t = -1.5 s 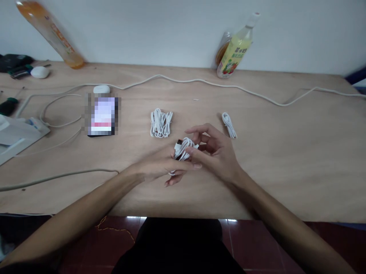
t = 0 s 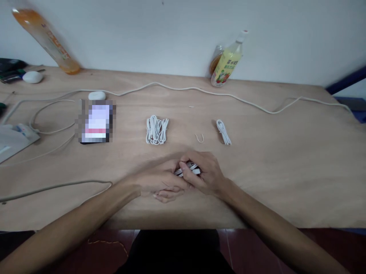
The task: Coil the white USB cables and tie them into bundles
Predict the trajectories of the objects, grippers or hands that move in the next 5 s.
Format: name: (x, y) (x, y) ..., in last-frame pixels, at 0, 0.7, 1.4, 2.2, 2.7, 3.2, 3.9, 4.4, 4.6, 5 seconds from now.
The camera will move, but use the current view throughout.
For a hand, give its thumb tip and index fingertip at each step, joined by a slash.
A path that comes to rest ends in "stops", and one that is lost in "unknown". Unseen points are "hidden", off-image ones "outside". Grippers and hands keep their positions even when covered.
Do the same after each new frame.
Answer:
coiled white USB cable: (188, 169) (196, 159) (190, 154) (187, 155) (191, 153) (196, 155) (190, 159) (191, 156) (189, 155) (191, 159)
left hand: (191, 192)/(189, 184) (192, 155)/(188, 169) (182, 149)/(178, 166) (183, 145)/(181, 154) (190, 158)/(187, 150) (189, 155)/(189, 164) (184, 152)/(185, 168) (190, 159)/(190, 154) (186, 155)/(189, 150) (186, 160)/(189, 159)
right hand: (182, 163)/(183, 172) (192, 148)/(197, 163) (192, 143)/(195, 158) (187, 143)/(192, 160) (191, 143)/(192, 156) (195, 144)/(196, 160) (189, 149)/(191, 163) (190, 144)/(199, 160) (190, 145)/(187, 158) (195, 147)/(196, 165)

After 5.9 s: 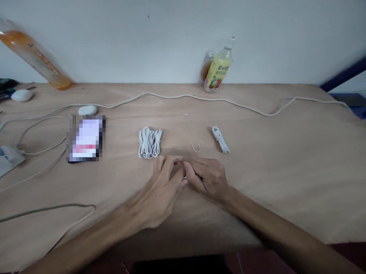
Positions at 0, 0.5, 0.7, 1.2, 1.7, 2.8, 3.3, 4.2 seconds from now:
coiled white USB cable: (185, 178) (189, 176) (188, 175) (186, 173) (185, 172) (183, 179) (185, 179) (190, 168)
left hand: (182, 178)/(189, 176) (187, 177)/(188, 166) (183, 173)/(184, 169) (186, 177)/(189, 182) (187, 176)/(192, 180) (188, 169)/(188, 192) (190, 173)/(190, 182) (189, 171)/(182, 187)
right hand: (185, 164)/(180, 177) (186, 158)/(197, 179) (186, 157)/(199, 177) (186, 156)/(198, 179) (185, 159)/(192, 179) (183, 159)/(195, 181) (182, 161)/(190, 181) (193, 148)/(188, 167)

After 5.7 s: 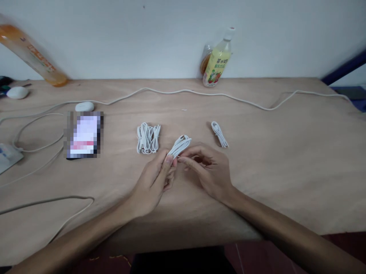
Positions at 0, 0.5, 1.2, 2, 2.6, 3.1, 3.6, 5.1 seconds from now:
coiled white USB cable: (178, 148) (182, 151) (184, 151) (185, 154) (178, 158) (178, 153) (178, 152) (183, 160)
left hand: (175, 155)/(174, 171) (179, 156)/(177, 173) (182, 157)/(178, 173) (186, 158)/(178, 165) (177, 160)/(179, 166) (175, 161)/(177, 162) (172, 163)/(173, 164) (173, 163)/(182, 160)
right hand: (178, 158)/(180, 160) (179, 158)/(184, 159) (179, 158)/(191, 142) (178, 160)/(177, 143) (181, 157)/(175, 156) (181, 154)/(179, 159) (180, 156)/(179, 163) (182, 152)/(186, 160)

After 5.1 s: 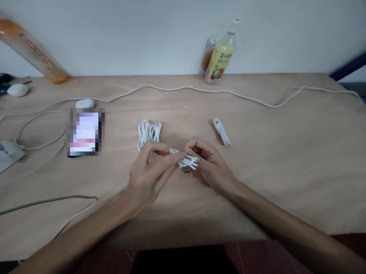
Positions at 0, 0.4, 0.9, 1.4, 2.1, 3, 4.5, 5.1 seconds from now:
coiled white USB cable: (184, 159) (179, 159) (178, 156) (178, 157) (177, 158) (179, 156) (177, 163) (173, 154)
thin white twist tie: hidden (182, 158) (182, 154) (181, 157) (181, 154) (183, 154) (183, 150) (183, 155)
left hand: (174, 161)/(183, 158) (178, 148)/(182, 157) (184, 154)/(184, 152) (187, 159)/(184, 153) (183, 157)/(178, 154) (187, 167)/(183, 149) (173, 162)/(188, 157) (182, 159)/(181, 153)
right hand: (183, 150)/(187, 159) (186, 156)/(184, 163) (183, 151)/(185, 160) (181, 152)/(189, 162) (182, 152)/(182, 160) (185, 150)/(189, 159) (187, 152)/(186, 154) (185, 154)/(179, 156)

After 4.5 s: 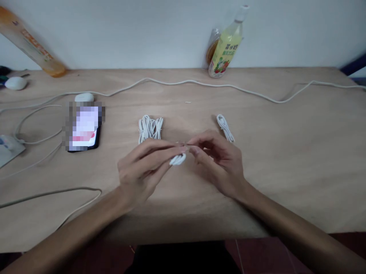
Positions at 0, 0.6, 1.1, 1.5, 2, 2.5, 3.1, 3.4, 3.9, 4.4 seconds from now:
coiled white USB cable: (178, 158) (175, 149) (180, 159) (180, 151) (177, 152) (181, 153) (180, 155) (181, 155) (179, 151) (172, 144)
thin white twist tie: (185, 145) (185, 150) (186, 150) (187, 148) (190, 151) (188, 156) (186, 159) (186, 159) (185, 153) (178, 145)
left hand: (175, 158)/(190, 152) (184, 154)/(183, 149) (174, 161)/(191, 152) (180, 158)/(189, 147) (183, 156)/(186, 148) (186, 161)/(185, 143) (186, 159)/(188, 151) (187, 160)/(186, 152) (187, 155)/(185, 142) (179, 148)/(165, 139)
right hand: (189, 148)/(188, 149) (187, 149)/(181, 152) (187, 149)/(185, 156) (189, 149)/(189, 155) (191, 144)/(193, 155) (188, 153)/(195, 151) (183, 156)/(180, 158) (182, 154)/(180, 158) (186, 149)/(178, 151) (186, 144)/(178, 149)

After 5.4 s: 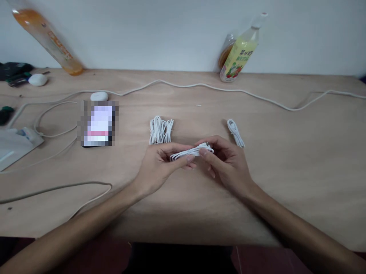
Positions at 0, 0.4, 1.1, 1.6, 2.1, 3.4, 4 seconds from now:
coiled white USB cable: (192, 152) (192, 151) (193, 148) (197, 150) (189, 143) (190, 148) (188, 160)
thin white twist tie: (194, 151) (195, 150) (193, 148) (197, 151) (190, 143) (190, 148) (188, 160)
left hand: (197, 158)/(197, 150) (198, 157)/(196, 148) (194, 149)/(198, 144) (202, 165)/(201, 158) (196, 156)/(191, 148) (192, 146)/(188, 154) (188, 143)/(188, 135)
right hand: (197, 149)/(196, 149) (197, 146)/(197, 147) (201, 148)/(196, 138) (201, 138)/(196, 142) (191, 151)/(188, 148) (190, 158)/(184, 152) (186, 167)/(188, 164)

